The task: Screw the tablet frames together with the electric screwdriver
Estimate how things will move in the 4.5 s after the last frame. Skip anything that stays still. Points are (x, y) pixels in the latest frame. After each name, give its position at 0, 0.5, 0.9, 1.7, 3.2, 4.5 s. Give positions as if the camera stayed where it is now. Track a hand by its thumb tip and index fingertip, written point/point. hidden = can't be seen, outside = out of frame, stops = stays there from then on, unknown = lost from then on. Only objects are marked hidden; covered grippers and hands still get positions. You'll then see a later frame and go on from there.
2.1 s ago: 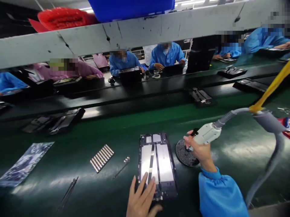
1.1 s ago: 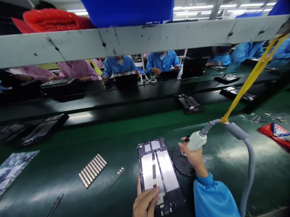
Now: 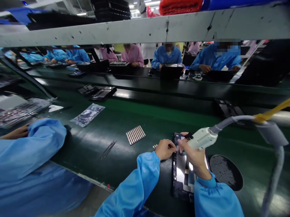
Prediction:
white electric screwdriver: (202, 139) (193, 136) (189, 136) (186, 140) (250, 163) (187, 130)
left hand: (176, 149)/(176, 150) (176, 150)/(174, 146) (174, 149)/(175, 146) (165, 146)/(167, 145) (158, 153)/(155, 155) (163, 150)/(166, 146)
right hand: (179, 139)/(181, 134) (173, 138)/(176, 131) (171, 138)/(174, 134) (169, 140)/(172, 137) (222, 154)/(227, 152) (170, 134)/(174, 131)

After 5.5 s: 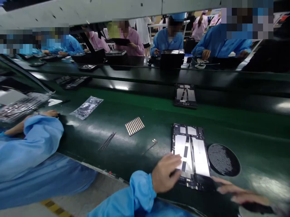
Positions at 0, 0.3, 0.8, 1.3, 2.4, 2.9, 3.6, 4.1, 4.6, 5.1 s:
white electric screwdriver: (258, 213) (240, 191) (213, 156) hidden (288, 164) (262, 150) outside (234, 147) (190, 130) (184, 134)
black tablet frame with silver panels: (190, 157) (191, 156) (153, 105) (119, 89) stops
black tablet frame with silver panels: (185, 95) (185, 95) (185, 95) (185, 95) (184, 157) (185, 159) (188, 161) stops
left hand: (179, 171)/(183, 161) (190, 193)/(192, 174) (143, 116)/(147, 109) (156, 108)/(163, 102) (175, 180)/(182, 171) (204, 203)/(206, 182) (169, 151)/(171, 150) (172, 144)/(172, 144) (173, 143)/(171, 141) (164, 136)/(164, 136)
right hand: (231, 207)/(221, 200) outside/(218, 203) (199, 171)/(188, 153) unknown

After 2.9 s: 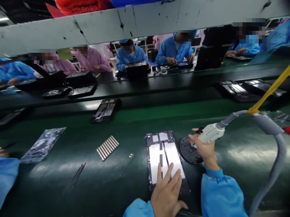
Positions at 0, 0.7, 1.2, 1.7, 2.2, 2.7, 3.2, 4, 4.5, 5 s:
white electric screwdriver: (211, 133) (226, 140) (186, 140) (154, 136) (152, 141) (185, 138) (218, 132) (205, 130) (218, 134) (156, 130)
left hand: (186, 201)/(184, 179) (145, 162)/(147, 161) (149, 153)/(150, 153) (150, 152)/(148, 150) (140, 148)/(140, 148) (136, 160)/(132, 157) (135, 160)/(134, 161) (131, 154)/(131, 155) (130, 157)/(132, 157) (138, 159)/(139, 158)
right hand: (190, 134)/(194, 130) (190, 136)/(195, 133) (160, 144)/(164, 141) (137, 144)/(142, 137) (136, 149)/(140, 145) (158, 146)/(161, 132) (193, 134)/(198, 133) (187, 132)/(190, 129) (185, 133)/(190, 129) (141, 138)/(145, 134)

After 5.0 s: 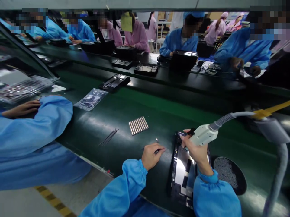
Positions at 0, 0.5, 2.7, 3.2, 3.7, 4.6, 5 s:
white electric screwdriver: (203, 135) (204, 134) hidden hidden (248, 172) (276, 176) (271, 174)
black tablet frame with silver panels: (288, 123) (288, 123) (288, 123) (250, 107) (238, 151) (197, 170) (196, 171)
left hand: (164, 149)/(165, 150) (162, 146)/(165, 144) (209, 125)/(218, 121) (210, 112)/(215, 107) (167, 144)/(187, 141) (199, 205)/(206, 193) (184, 198)/(192, 188)

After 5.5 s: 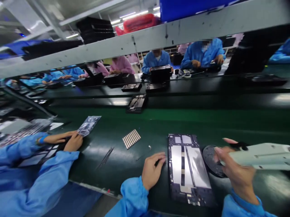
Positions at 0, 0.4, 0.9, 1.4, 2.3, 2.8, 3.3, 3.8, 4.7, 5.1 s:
white electric screwdriver: (263, 157) (214, 148) (184, 135) (183, 135) (235, 142) (253, 154) (239, 149) (236, 149) stops
left hand: (163, 159)/(166, 160) (172, 151)/(171, 153) (172, 152)/(170, 148) (172, 152)/(170, 153) (167, 152)/(166, 153) (156, 151)/(153, 149) (155, 151)/(152, 153) (155, 151)/(151, 153) (144, 156)/(142, 158) (128, 153)/(126, 152)
right hand: (216, 146)/(223, 141) (181, 148)/(186, 154) (165, 139)/(168, 136) (164, 141)/(168, 135) (196, 142)/(204, 135) (218, 148)/(226, 148) (212, 146)/(219, 145) (211, 145)/(217, 144) stops

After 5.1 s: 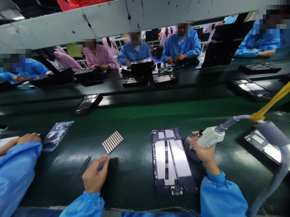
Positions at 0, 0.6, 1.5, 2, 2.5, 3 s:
white electric screwdriver: (210, 137) (211, 140) (183, 131) (171, 130) (163, 127) (160, 131)
left hand: (109, 159)/(107, 158) (143, 153)/(147, 155) (148, 160)/(148, 160) (150, 164)/(149, 165) (144, 159)/(149, 157) (145, 159)/(149, 160)
right hand: (190, 138)/(195, 135) (189, 139)/(195, 140) (160, 138)/(165, 129) (153, 137)/(157, 131) (145, 135)/(151, 127) (144, 137)/(149, 132)

